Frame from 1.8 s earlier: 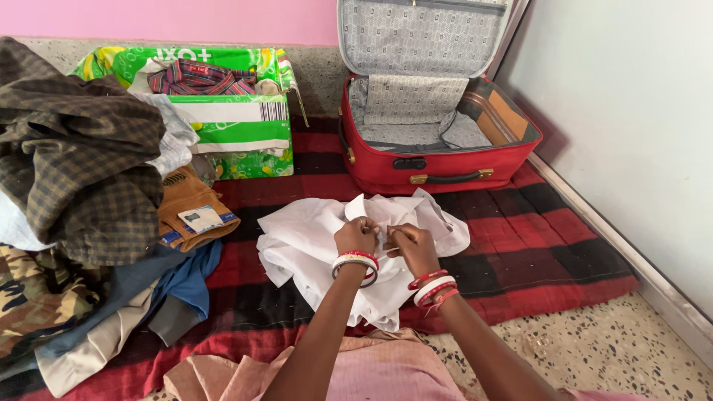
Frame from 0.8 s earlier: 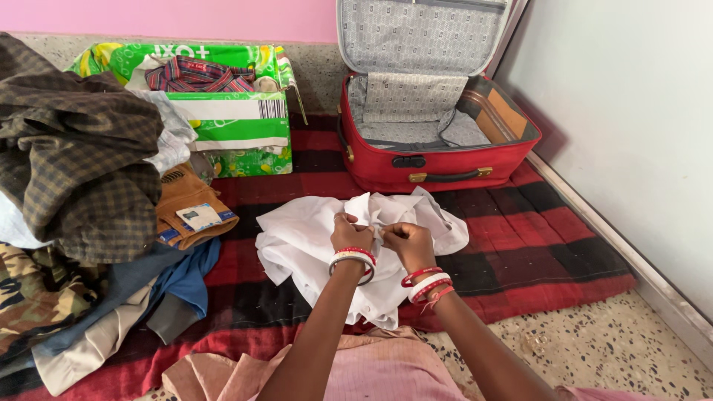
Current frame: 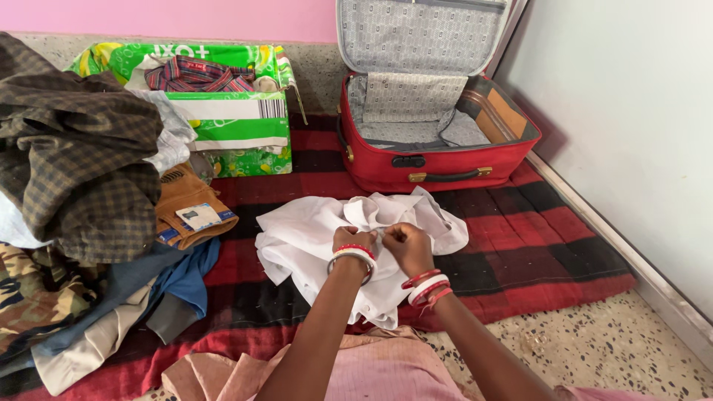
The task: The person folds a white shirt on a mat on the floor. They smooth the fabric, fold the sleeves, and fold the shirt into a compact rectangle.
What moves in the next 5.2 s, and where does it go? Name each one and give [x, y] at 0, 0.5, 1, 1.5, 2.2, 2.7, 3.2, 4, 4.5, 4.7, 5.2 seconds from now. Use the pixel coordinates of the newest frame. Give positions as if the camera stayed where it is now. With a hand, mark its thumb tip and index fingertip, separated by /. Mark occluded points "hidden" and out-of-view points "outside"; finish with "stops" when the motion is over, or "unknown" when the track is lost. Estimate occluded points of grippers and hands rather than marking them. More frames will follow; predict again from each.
white collared shirt: [351, 252] [349, 253] [346, 250] [351, 253] [360, 253] [364, 252] [361, 256] [367, 239] [385, 220] [385, 215] [366, 256]
left hand: [375, 234]/[357, 233] [376, 233]/[358, 231] [382, 227]/[381, 234] [379, 224]/[382, 235] [383, 235]/[377, 232] [352, 251]/[352, 240] [343, 246]/[347, 216] [322, 172]/[321, 169] [335, 138]/[339, 127] [338, 129]/[331, 114] [330, 217]/[320, 210]
right hand: [385, 236]/[387, 236] [383, 240]/[388, 238] [386, 235]/[393, 232] [395, 225]/[388, 229] [392, 232]/[388, 239] [389, 249]/[390, 243] [391, 263]/[387, 223] [448, 187]/[453, 184] [483, 151]/[475, 137] [463, 155]/[465, 138] [415, 219]/[414, 213]

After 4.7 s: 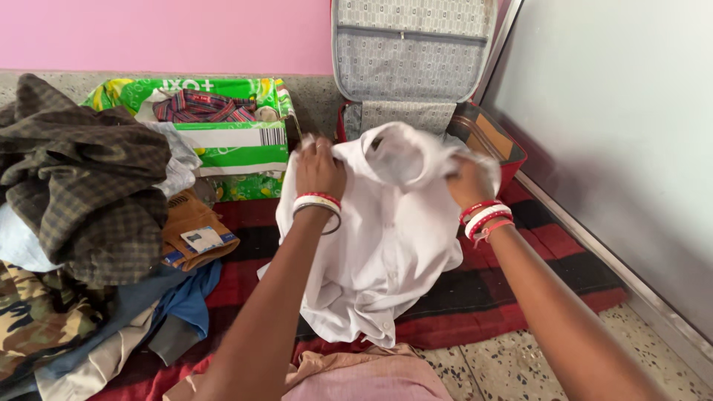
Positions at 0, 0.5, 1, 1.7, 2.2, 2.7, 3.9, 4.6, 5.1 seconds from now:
white collared shirt: [377, 234] [359, 275] [355, 282] [390, 251] [339, 250] [347, 248] [330, 246] [326, 246] [323, 236]
left hand: [330, 153]/[323, 139] [323, 237]/[314, 230] [330, 301]/[305, 247] [368, 229]/[365, 207] [310, 222]/[304, 208] [362, 280]/[354, 259] [371, 256]/[356, 235] [345, 269]/[339, 252] [326, 239]/[323, 234]
right hand: [450, 176]/[451, 159] [406, 238]/[406, 233] [399, 283]/[389, 237] [400, 245]/[417, 225] [334, 283]/[335, 247] [428, 290]/[414, 270] [384, 237]/[380, 223] [386, 306]/[378, 289] [379, 272]/[378, 258]

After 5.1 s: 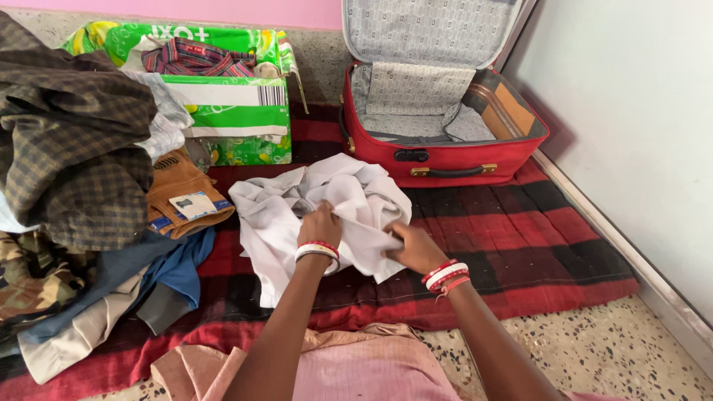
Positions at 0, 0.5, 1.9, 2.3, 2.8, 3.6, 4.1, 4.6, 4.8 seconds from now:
white collared shirt: [329, 212] [342, 212] [354, 241] [354, 249] [350, 237] [349, 255] [345, 235] [347, 230] [344, 228]
left hand: [332, 215]/[329, 209] [323, 186]/[311, 180] [337, 232]/[331, 217] [333, 231]/[321, 228] [320, 199]/[319, 172] [303, 218]/[299, 214] [314, 193]/[298, 168] [351, 236]/[352, 224] [362, 233]/[361, 218]
right hand: [387, 252]/[386, 237] [430, 194]/[431, 190] [410, 226]/[404, 211] [405, 235]/[394, 227] [386, 216]/[391, 187] [390, 221]/[385, 215] [395, 182]/[388, 168] [411, 218]/[410, 213] [419, 200]/[418, 191]

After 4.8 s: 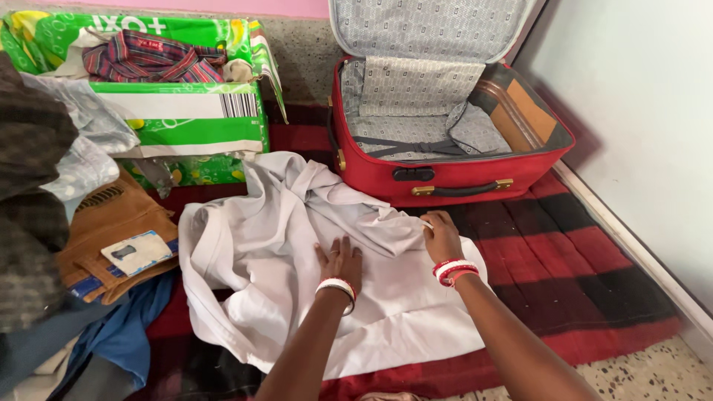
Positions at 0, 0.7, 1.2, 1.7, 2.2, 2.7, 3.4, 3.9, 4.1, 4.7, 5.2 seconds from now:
white collared shirt: [334, 262] [338, 251] [340, 261] [347, 270] [339, 265] [341, 257] [341, 246] [342, 245] [341, 249] [352, 271] [340, 267]
left hand: [356, 269]/[355, 249] [365, 274]/[354, 247] [383, 318]/[381, 298] [371, 331]/[365, 316] [307, 331]/[303, 318] [290, 278]/[289, 273] [366, 293]/[354, 258] [338, 289]/[339, 277] [343, 283]/[346, 275] [335, 308]/[342, 300] [281, 286]/[272, 268]
right hand: [424, 227]/[423, 216] [446, 198]/[466, 184] [423, 278]/[419, 268] [432, 321]/[430, 312] [486, 290]/[476, 279] [490, 292]/[485, 283] [457, 279]/[457, 264] [461, 285]/[449, 278] [484, 272]/[469, 265] [446, 314]/[432, 296] [351, 305]/[342, 282]

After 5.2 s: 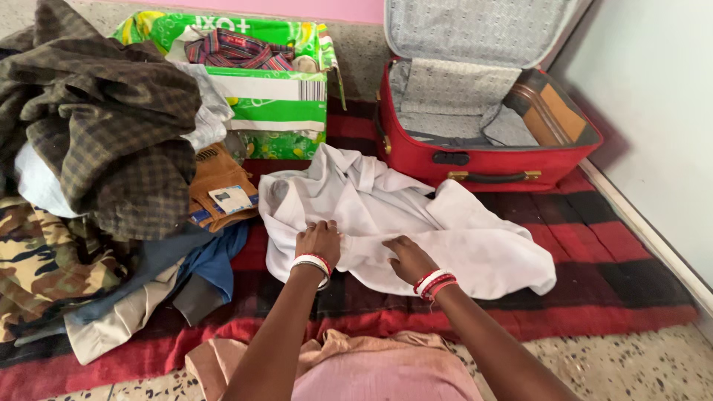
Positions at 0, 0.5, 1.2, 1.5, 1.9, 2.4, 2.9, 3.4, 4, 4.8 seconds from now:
white collared shirt: [384, 228] [386, 228] [379, 216] [387, 219] [390, 219] [395, 223] [406, 221] [430, 232] [431, 237] [434, 239]
left hand: [338, 237]/[331, 224] [299, 221]/[284, 221] [255, 160]/[254, 169] [306, 211]/[292, 196] [366, 262]/[362, 220] [359, 254]/[367, 238] [417, 251]/[421, 235] [391, 256]/[394, 247] [343, 270]/[339, 269] [325, 231]/[320, 224]
right hand: [391, 261]/[385, 242] [354, 245]/[367, 217] [382, 237]/[379, 230] [384, 260]/[375, 240] [419, 258]/[424, 229] [451, 260]/[474, 218] [506, 224]/[506, 216] [472, 243]/[469, 228] [398, 291]/[390, 282] [364, 225]/[368, 219]

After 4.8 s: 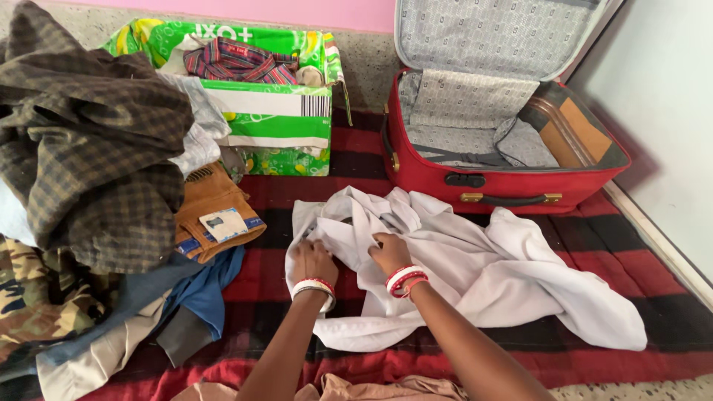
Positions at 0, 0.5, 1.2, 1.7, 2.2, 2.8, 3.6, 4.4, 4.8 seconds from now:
white collared shirt: [446, 265] [452, 267] [459, 264] [464, 258] [462, 256] [459, 257] [443, 255] [435, 262] [424, 263]
left hand: [326, 253]/[321, 245] [357, 237]/[345, 240] [410, 263]/[399, 254] [415, 261]/[400, 252] [376, 265]/[352, 248] [368, 221]/[337, 248] [329, 255]/[311, 235] [351, 303]/[332, 296] [358, 248]/[364, 227]
right hand: [369, 247]/[373, 240] [354, 300]/[356, 235] [451, 254]/[455, 232] [481, 239]/[493, 233] [406, 269]/[406, 247] [392, 281]/[392, 253] [383, 296]/[356, 271] [399, 303]/[389, 298] [417, 271]/[417, 235]

